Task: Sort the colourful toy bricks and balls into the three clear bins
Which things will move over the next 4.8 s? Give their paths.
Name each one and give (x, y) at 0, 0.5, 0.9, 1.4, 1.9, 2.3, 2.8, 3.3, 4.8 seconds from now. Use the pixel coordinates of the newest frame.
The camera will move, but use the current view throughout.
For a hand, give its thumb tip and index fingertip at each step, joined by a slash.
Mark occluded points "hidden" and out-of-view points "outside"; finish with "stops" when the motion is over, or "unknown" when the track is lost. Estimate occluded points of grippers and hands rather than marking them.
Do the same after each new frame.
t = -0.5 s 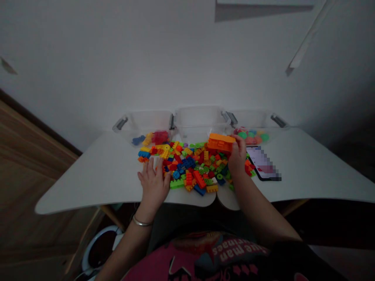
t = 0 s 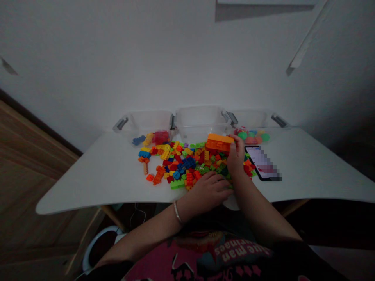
large orange block: (220, 143) (221, 142) (221, 115) (209, 132) stops
small orange brick assembly: (159, 175) (159, 175) (159, 175) (159, 175) (159, 175) (159, 175) (158, 171) (148, 160) (154, 122)
left hand: (225, 196)/(231, 193) (226, 186)/(228, 186) (225, 183)/(230, 183) (225, 182)/(226, 183) (208, 171)/(207, 163) (147, 168)/(147, 163) (161, 174)/(159, 165) (151, 162)/(144, 158) (158, 123)/(155, 121)
right hand: (233, 143)/(229, 138) (234, 142)/(232, 137) (231, 118)/(231, 109) (212, 123)/(209, 118) (223, 169)/(221, 157) (218, 172)/(217, 162) (221, 171)/(220, 162) stops

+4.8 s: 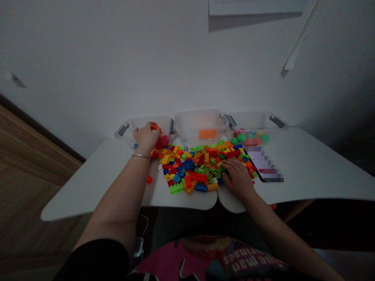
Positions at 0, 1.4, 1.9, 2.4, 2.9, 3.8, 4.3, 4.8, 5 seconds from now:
small orange brick assembly: (154, 127) (161, 134) stops
green, yellow and orange brick assembly: hidden hidden hidden hidden hidden (191, 128) (155, 123) hidden hidden
left hand: (159, 128)/(155, 126) (195, 181)/(197, 168) (199, 167)/(200, 154) (197, 149)/(199, 142) (201, 151)/(199, 145) (188, 136)/(185, 131) (154, 126)/(151, 119) (157, 132)/(157, 136) (158, 133)/(158, 136)

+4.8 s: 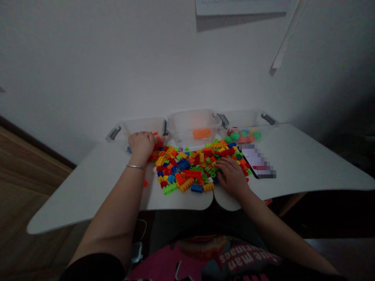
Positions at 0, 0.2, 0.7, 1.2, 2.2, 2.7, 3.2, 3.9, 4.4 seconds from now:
long yellow brick: hidden hidden hidden hidden (214, 144) (217, 138) (192, 148) (166, 138) (142, 133)
left hand: (150, 134)/(151, 138) (151, 135)/(152, 138) (165, 137)/(162, 126) (182, 155)/(185, 152) (179, 152)/(183, 154) (178, 152)/(183, 153) (176, 152)/(180, 145) (164, 144)/(161, 141) (141, 137)/(134, 131)
right hand: (219, 172)/(213, 166) (219, 172)/(214, 166) (219, 172)/(214, 165) (218, 170)/(213, 163) (218, 145)/(218, 143) (220, 140)/(218, 135) (198, 151)/(192, 150) (208, 154)/(203, 148) (206, 162)/(200, 159)

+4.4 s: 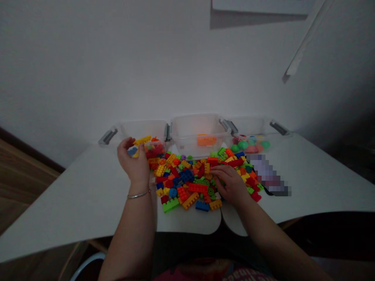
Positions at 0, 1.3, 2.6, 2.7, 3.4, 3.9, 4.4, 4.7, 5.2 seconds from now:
long yellow brick: (142, 141) (155, 143) stops
long red brick: (214, 162) (214, 162) (213, 165) (206, 171) (187, 166) (144, 141) (147, 139) hidden hidden
left hand: (141, 145)/(132, 138) (178, 157)/(184, 154) (190, 170)/(195, 166) (191, 172)/(195, 165) (186, 166)/(188, 163) (141, 149)/(135, 148) (151, 146)/(154, 141) (160, 148)/(155, 139) (173, 156)/(177, 150)
right hand: (216, 178)/(209, 174) (230, 166)/(227, 159) (220, 169)/(219, 171) (213, 173)/(212, 174) (205, 175)/(200, 174) (212, 179)/(206, 178) (209, 181)/(203, 181) stops

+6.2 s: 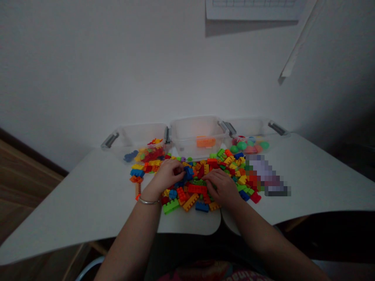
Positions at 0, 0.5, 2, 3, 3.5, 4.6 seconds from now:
blue brick assembly: (187, 174) (190, 171) (195, 168) (143, 137) hidden (136, 153)
left hand: (183, 172)/(180, 175) (185, 168)/(182, 172) (192, 173)/(192, 164) (144, 147)/(147, 139) (155, 148)/(153, 139) (189, 179)/(190, 176)
right hand: (207, 181)/(202, 181) (197, 177)/(195, 165) (202, 172)/(196, 162) (205, 176)/(196, 174) stops

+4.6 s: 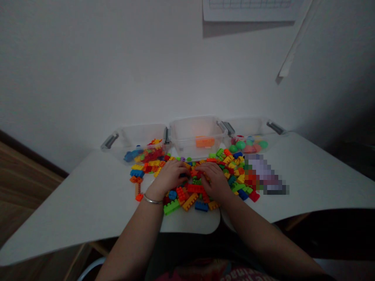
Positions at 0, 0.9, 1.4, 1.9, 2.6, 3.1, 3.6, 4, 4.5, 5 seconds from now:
small dark green toy piece: hidden hidden hidden (194, 175) (234, 150) (239, 145) (238, 145) hidden hidden hidden
long red-orange brick: (196, 189) (196, 189) (196, 189) (196, 189) (196, 189) (196, 189) (196, 189) (196, 189) (197, 188) (198, 178)
left hand: (188, 179)/(189, 176) (190, 178)/(189, 175) (189, 172)/(191, 171) (194, 173)/(194, 172) (186, 167)/(188, 167) (186, 168)/(188, 168) (186, 169)/(188, 168) (187, 168)/(188, 168) (187, 168)/(189, 168) (189, 170)/(191, 172)
right hand: (203, 175)/(195, 172) (203, 174)/(195, 170) (203, 174)/(195, 170) (197, 176)/(194, 173) (228, 151)/(227, 146) (245, 134)/(241, 132) (243, 136)/(239, 135) (199, 173)/(194, 169) (196, 193)/(194, 186) (199, 183)/(196, 176)

